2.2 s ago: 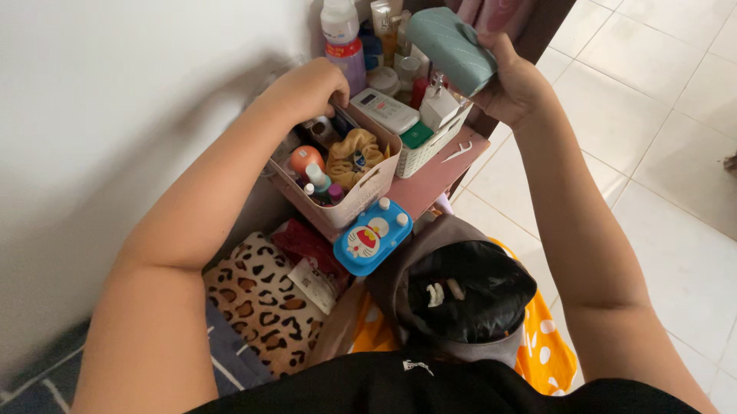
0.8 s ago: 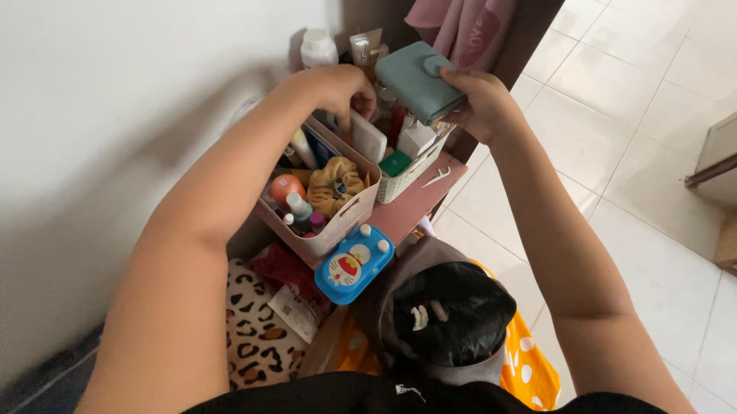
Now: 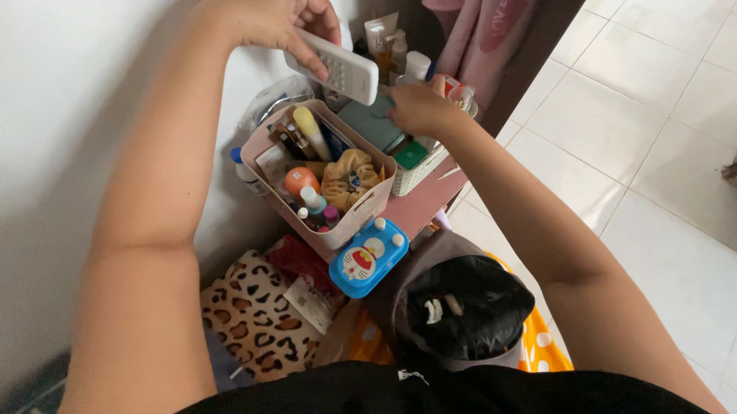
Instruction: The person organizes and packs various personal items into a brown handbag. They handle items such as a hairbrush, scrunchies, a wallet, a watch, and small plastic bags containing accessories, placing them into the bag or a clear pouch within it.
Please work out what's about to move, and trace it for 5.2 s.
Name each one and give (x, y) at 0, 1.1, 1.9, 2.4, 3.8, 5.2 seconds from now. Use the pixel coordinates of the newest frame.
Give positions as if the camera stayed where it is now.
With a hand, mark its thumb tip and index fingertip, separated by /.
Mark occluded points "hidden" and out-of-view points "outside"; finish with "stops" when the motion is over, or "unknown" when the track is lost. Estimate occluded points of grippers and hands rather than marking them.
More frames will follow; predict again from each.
teal wallet: (371, 122) (386, 100) stops
white remote control: (335, 67) (369, 114) stops
beige cosmetic tube: (454, 305) (454, 305) (454, 305) (454, 305) (463, 248) hidden
pale yellow tube: (311, 131) (311, 131) (316, 139) hidden (303, 107) (303, 107)
left hand: (319, 79)/(334, 50) (379, 84)/(388, 69) (298, 135)/(302, 116) unknown
right hand: (389, 114)/(385, 100) (432, 128)/(422, 110) (332, 150)/(343, 135) (466, 253)/(461, 248) (474, 264)/(475, 243) (412, 210)/(409, 201)

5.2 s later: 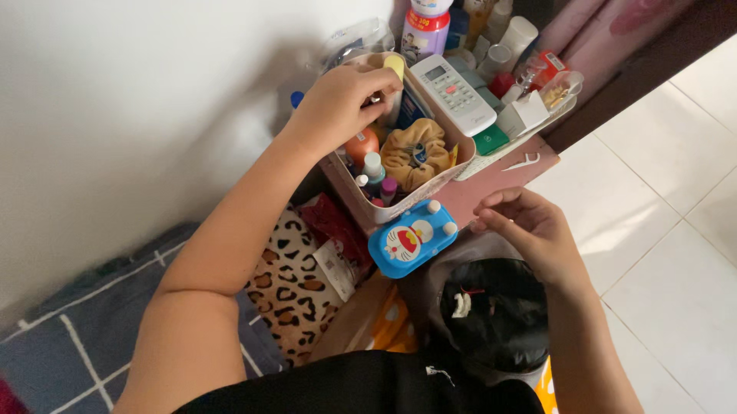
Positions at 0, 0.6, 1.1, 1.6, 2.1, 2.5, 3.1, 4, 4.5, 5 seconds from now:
beige cosmetic tube: hidden (339, 65) (352, 74) (367, 104) (381, 108) hidden hidden hidden hidden hidden
left hand: (387, 104)/(393, 88) (338, 67)/(336, 44) (346, 76)/(346, 49) (371, 118)/(374, 101) (377, 121)/(380, 98) (350, 112)/(351, 98) (328, 113)/(335, 107) (361, 118)/(356, 119) (367, 113)/(365, 113) (370, 113)/(376, 103)
right hand: (488, 217)/(486, 206) (364, 127)/(345, 122) (400, 119)/(386, 111) (404, 120)/(407, 114) (438, 124)/(436, 105) (590, 241)/(596, 225) (411, 137)/(406, 123) (395, 112)/(389, 103) (399, 118)/(382, 94) (382, 114)/(380, 93)

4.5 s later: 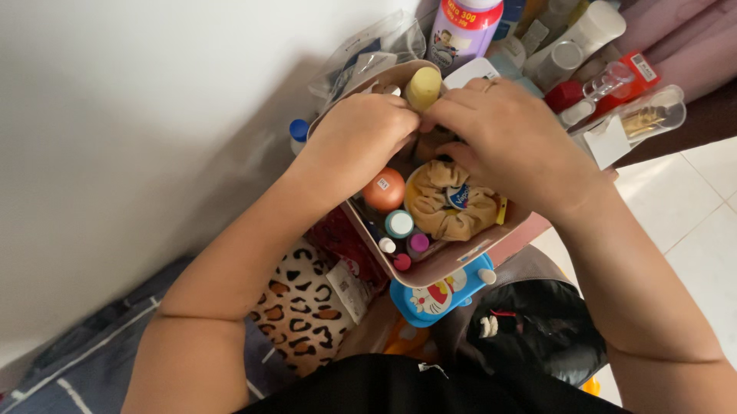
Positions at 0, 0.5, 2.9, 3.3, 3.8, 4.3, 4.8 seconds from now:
small pink lip gloss: hidden hidden (553, 352) (555, 350) (560, 344) (575, 325) (406, 171)
left hand: (402, 138)/(399, 139) (409, 145)/(418, 131) (415, 193)/(409, 179) (489, 337)/(488, 333) (489, 345)/(493, 330) (452, 266)/(454, 249) (378, 141)/(384, 127)
right hand: (451, 157)/(430, 125) (425, 145)/(425, 118) (540, 342)/(529, 328) (516, 310)/(514, 312) (538, 318)/(535, 307) (539, 198)/(543, 187) (396, 143)/(408, 124)

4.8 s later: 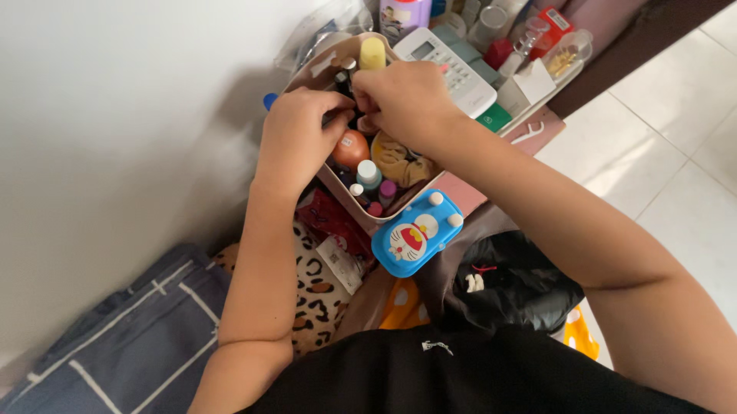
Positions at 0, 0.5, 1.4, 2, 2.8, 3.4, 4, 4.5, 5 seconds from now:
small pink lip gloss: (365, 124) (386, 131) hidden hidden hidden hidden hidden hidden hidden
brown handbag: (504, 282) (504, 282) (513, 296) (514, 298) (532, 294) (594, 350) stops
clear plastic zip bag: hidden hidden hidden hidden hidden (529, 288) (546, 299) (580, 269) (574, 268)
left hand: (346, 117)/(349, 106) (384, 120)/(384, 109) (478, 345)/(530, 271) (478, 340)/(521, 266) (476, 298)/(504, 246) (512, 304)/(517, 273) (551, 303)/(548, 266) (595, 302)/(582, 285) (557, 258)/(575, 262)
right hand: (365, 123)/(371, 104) (390, 116)/(394, 108) (530, 342)/(534, 292) (498, 318)/(499, 293) (528, 270)/(525, 267) (552, 305)/(530, 305) (577, 312)/(559, 305) (563, 298)/(568, 298) (596, 275)/(590, 278)

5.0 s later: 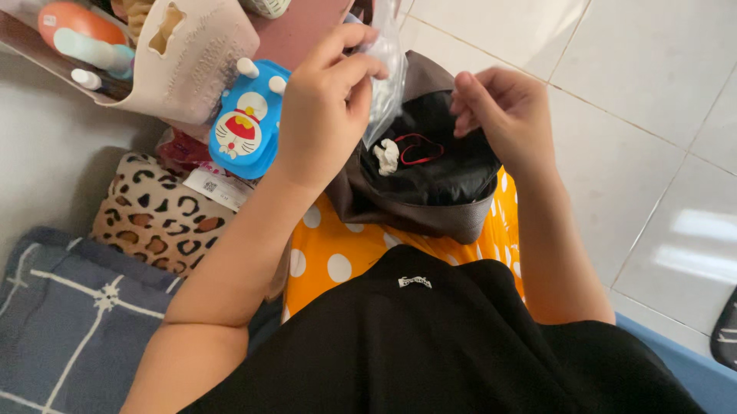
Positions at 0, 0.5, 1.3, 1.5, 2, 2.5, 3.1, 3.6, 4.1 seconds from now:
clear plastic zip bag: (385, 78) (396, 77) (423, 101) (410, 73) (427, 103) (436, 100) (411, 120) (394, 102) (421, 119)
red elastic band: (418, 149) (412, 150) (418, 105) (415, 113) (415, 104) (421, 112) (361, 151) (353, 124) (383, 127)
left hand: (365, 75)/(376, 67) (403, 122)/(383, 56) (419, 126)/(427, 69) (393, 116)/(416, 67) (392, 90)/(409, 77) (403, 114)/(420, 101) (391, 143)/(394, 98) (383, 109)/(371, 84) (395, 134)/(377, 112)
right hand: (451, 89)/(455, 98) (414, 136)/(423, 131) (445, 75)/(437, 74) (426, 99)/(421, 85) (443, 108)/(428, 87) (403, 173)/(423, 139) (448, 121)/(449, 108) (449, 84)/(455, 58) (435, 51)/(439, 60)

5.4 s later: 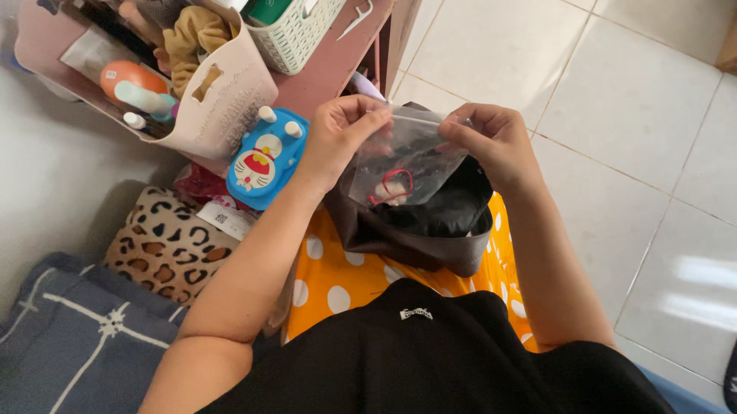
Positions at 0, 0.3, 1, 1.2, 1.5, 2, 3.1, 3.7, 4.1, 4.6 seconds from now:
clear plastic zip bag: (403, 159) (406, 160) (414, 88) (414, 118) (391, 98) (384, 93) (407, 76) (412, 110) (398, 102) (380, 91)
red elastic band: (393, 187) (389, 188) (421, 88) (413, 104) (405, 101) (393, 95) hidden hidden hidden hidden
crumpled white tissue: (391, 193) (391, 193) (391, 193) (391, 193) (391, 193) (390, 199) (403, 112) hidden hidden hidden
left hand: (384, 113)/(389, 115) (399, 121)/(401, 123) (430, 125)/(423, 124) (410, 120)/(415, 119) (373, 101)/(370, 100) (407, 129)/(372, 93) (402, 130)/(416, 79) (384, 148)/(416, 97) (381, 142)/(411, 102) (368, 125)/(396, 91)
right hand: (446, 127)/(446, 130) (435, 131)/(434, 133) (433, 139)/(435, 133) (434, 134)/(424, 135) (479, 100)/(458, 110) (395, 203)/(399, 198) (410, 125)/(420, 110) (403, 147)/(390, 130) (380, 134)/(366, 112) (388, 126)/(379, 116)

